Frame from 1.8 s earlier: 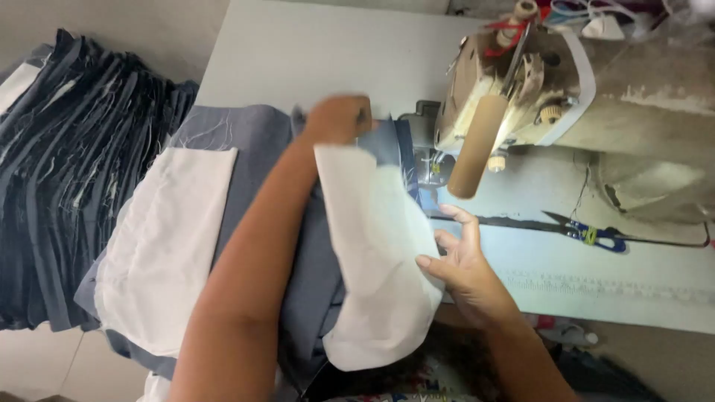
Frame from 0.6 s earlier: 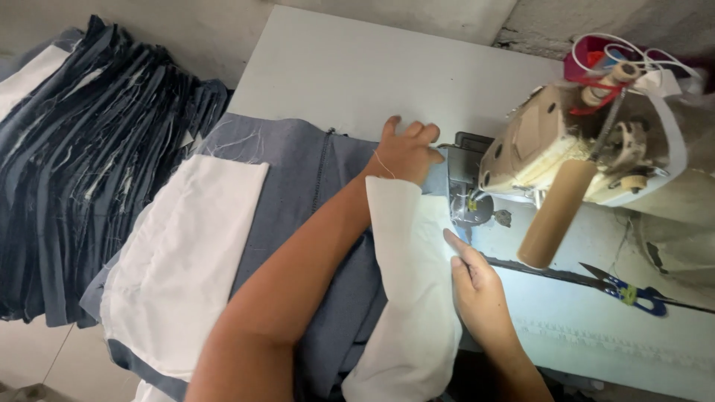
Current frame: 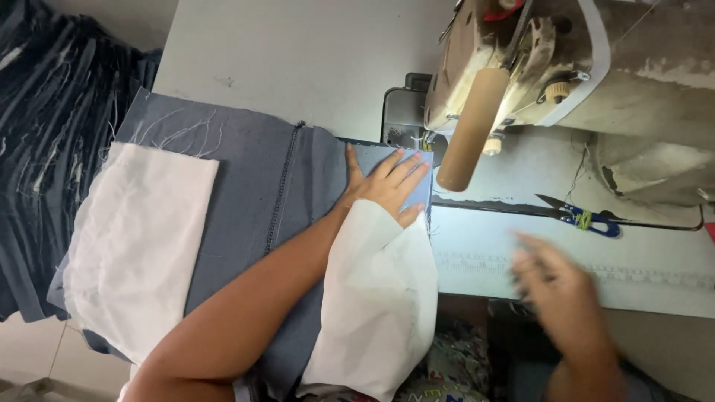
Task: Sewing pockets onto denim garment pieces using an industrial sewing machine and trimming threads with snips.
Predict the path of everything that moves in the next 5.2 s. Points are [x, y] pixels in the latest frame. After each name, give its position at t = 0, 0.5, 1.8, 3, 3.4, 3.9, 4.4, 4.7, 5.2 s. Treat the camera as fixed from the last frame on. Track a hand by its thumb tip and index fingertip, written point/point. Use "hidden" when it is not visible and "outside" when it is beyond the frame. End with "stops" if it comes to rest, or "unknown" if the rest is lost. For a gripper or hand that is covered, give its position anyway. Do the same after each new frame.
denim shorts with white pocket linings: [255, 240] [255, 229] [270, 234] [276, 233] [267, 225] [268, 205] [266, 204] [272, 208] [245, 215]
left hand: [422, 206]/[427, 164] [423, 196]/[429, 158] [411, 204]/[410, 199] [421, 244]/[429, 205] [418, 236]/[430, 195] [418, 200]/[427, 162] [400, 189]/[411, 159] [202, 215]/[186, 196] [179, 134]/[185, 115]
right hand: [526, 257]/[520, 236] [681, 232]/[671, 201] [428, 308]/[422, 276] [438, 302]/[423, 281] [439, 279]/[426, 285] [432, 246]/[429, 258] [440, 255]/[430, 247] [399, 330]/[399, 330] [381, 316]/[393, 309]

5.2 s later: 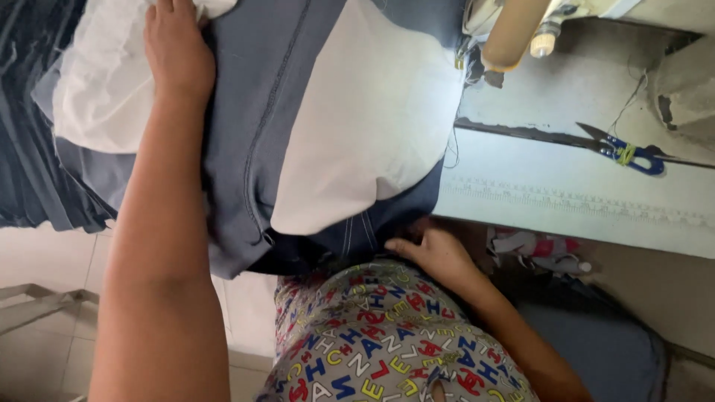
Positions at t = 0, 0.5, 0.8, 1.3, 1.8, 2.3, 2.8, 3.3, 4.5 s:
denim shorts with white pocket linings: [255, 123] [267, 111] [266, 112] [267, 121] [271, 117] [276, 117] [270, 105] [267, 92] [261, 77]
left hand: [183, 26]/[189, 4] [261, 164]/[214, 158] [236, 169]/[220, 174] [123, 133]/[111, 147] [434, 111]/[442, 103] [442, 133]/[457, 99] [430, 138]/[452, 105] [422, 118]/[447, 91] [422, 120]/[445, 99]
right hand: [389, 238]/[402, 236] [438, 217]/[436, 182] [430, 140]/[402, 116] [398, 263]/[401, 227] [412, 257]/[394, 237] [487, 163]/[468, 160] [500, 102]/[472, 91] [500, 96]/[457, 71] [493, 96]/[452, 83]

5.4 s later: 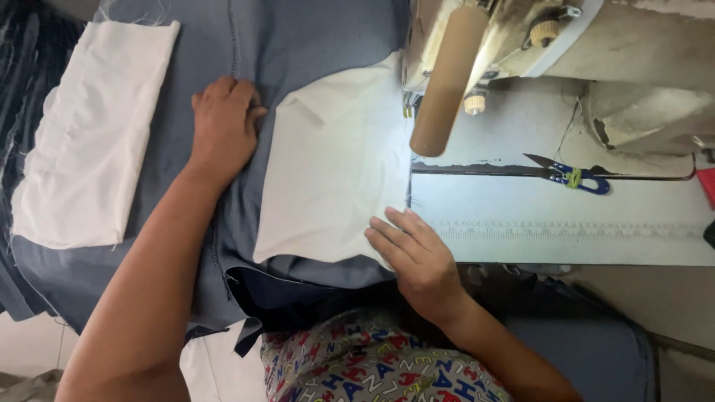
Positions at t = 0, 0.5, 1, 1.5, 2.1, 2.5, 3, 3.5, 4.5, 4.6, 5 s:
denim shorts with white pocket linings: [229, 156] [225, 153] [231, 160] [225, 179] [207, 184] [235, 179] [231, 167] [222, 158] stops
left hand: [257, 109]/[252, 109] [392, 170]/[403, 155] [385, 204]/[406, 172] [377, 194]/[399, 164] [345, 154]/[359, 126] [76, 165]/[57, 169] [296, 111]/[303, 72] [383, 188]/[402, 161] [383, 175]/[395, 144] stops
right hand: [393, 244]/[368, 234] [385, 255]/[379, 248] [446, 167]/[416, 153] [439, 156]/[408, 146] [434, 163]/[401, 139] [391, 180]/[401, 149] [403, 181]/[410, 153] [430, 169]/[413, 145] [439, 155]/[412, 135] stops

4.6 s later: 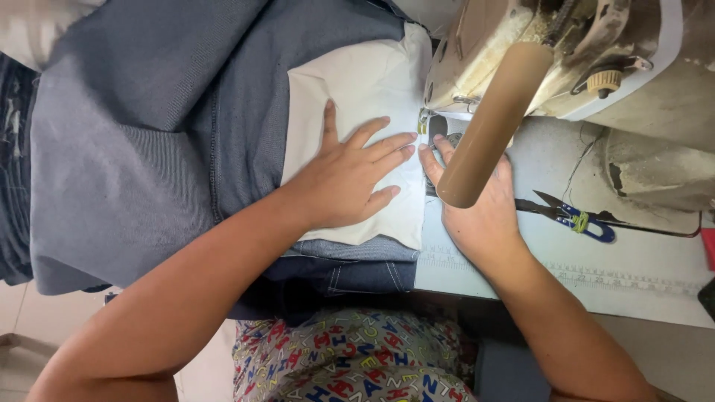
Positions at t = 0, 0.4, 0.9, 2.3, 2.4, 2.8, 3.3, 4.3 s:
denim shorts with white pocket linings: [223, 140] [222, 145] [222, 151] [243, 202] [232, 204] [250, 153] [246, 148] [248, 189]
left hand: [392, 186]/[408, 154] [391, 187]/[405, 153] [392, 178]/[406, 147] [91, 28]/[99, 34] [23, 8]/[24, 20] [119, 108]/[122, 95] [136, 45]/[139, 39] [377, 214]/[393, 200]
right hand: [451, 175]/[425, 148] [453, 174]/[423, 148] [456, 171]/[425, 145] [397, 184]/[375, 170] [399, 212]/[373, 179] [419, 188]/[426, 167] [386, 225]/[422, 179] [348, 337]/[353, 348]

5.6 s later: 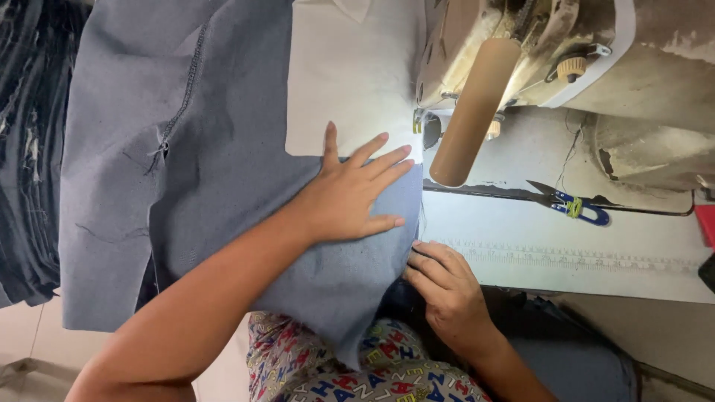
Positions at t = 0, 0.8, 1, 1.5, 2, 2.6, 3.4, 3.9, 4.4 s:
denim shorts with white pocket linings: [240, 156] [254, 147] [249, 155] [250, 157] [239, 163] [242, 141] [228, 153] [217, 136] [204, 129]
left hand: [404, 223]/[411, 160] [300, 147]/[304, 110] [296, 118]/[296, 81] [348, 281]/[401, 250] [338, 279]/[390, 259] [356, 223]/[399, 207] [383, 212]/[402, 202] [385, 169]/[403, 165] [389, 125]/[405, 119]
right hand: [426, 272]/[402, 270] [420, 232]/[402, 231] [427, 240]/[396, 224] [419, 277]/[407, 268] [418, 282]/[405, 279] [410, 257]/[385, 247] [400, 248]/[369, 233] [475, 233]/[448, 219] [555, 213]/[573, 196]

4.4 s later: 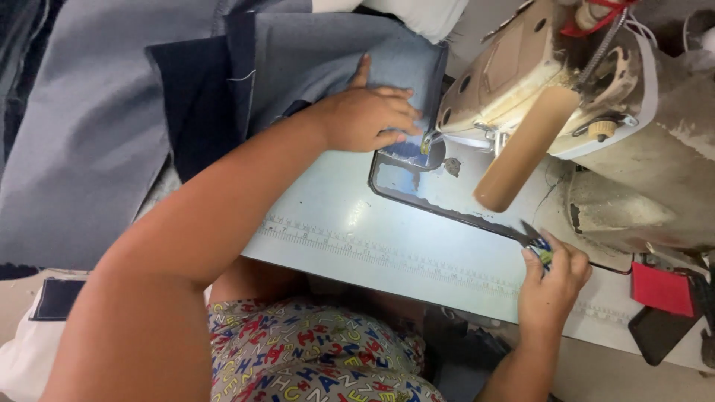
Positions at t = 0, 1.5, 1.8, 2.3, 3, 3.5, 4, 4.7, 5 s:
denim shorts with white pocket linings: [212, 95] [236, 75] outside [1, 287] [325, 213] [280, 209] [309, 202] [322, 193] [314, 197]
blue thread snips: [541, 250] [517, 259] [517, 259] [517, 259] [487, 203] [511, 218] stops
left hand: [402, 137]/[416, 136] outside outside outside [358, 61]/[353, 50] [279, 44]/[262, 14] [389, 26]/outside [402, 65]/[400, 38] [353, 39]/[343, 38]
right hand: [528, 250]/[546, 239] [177, 261]/[193, 170] outside [271, 346]/[273, 308] [492, 234]/[491, 202] [381, 248]/[401, 261] [387, 265]/[392, 275] [398, 223]/[400, 221] [376, 233]/[386, 232]

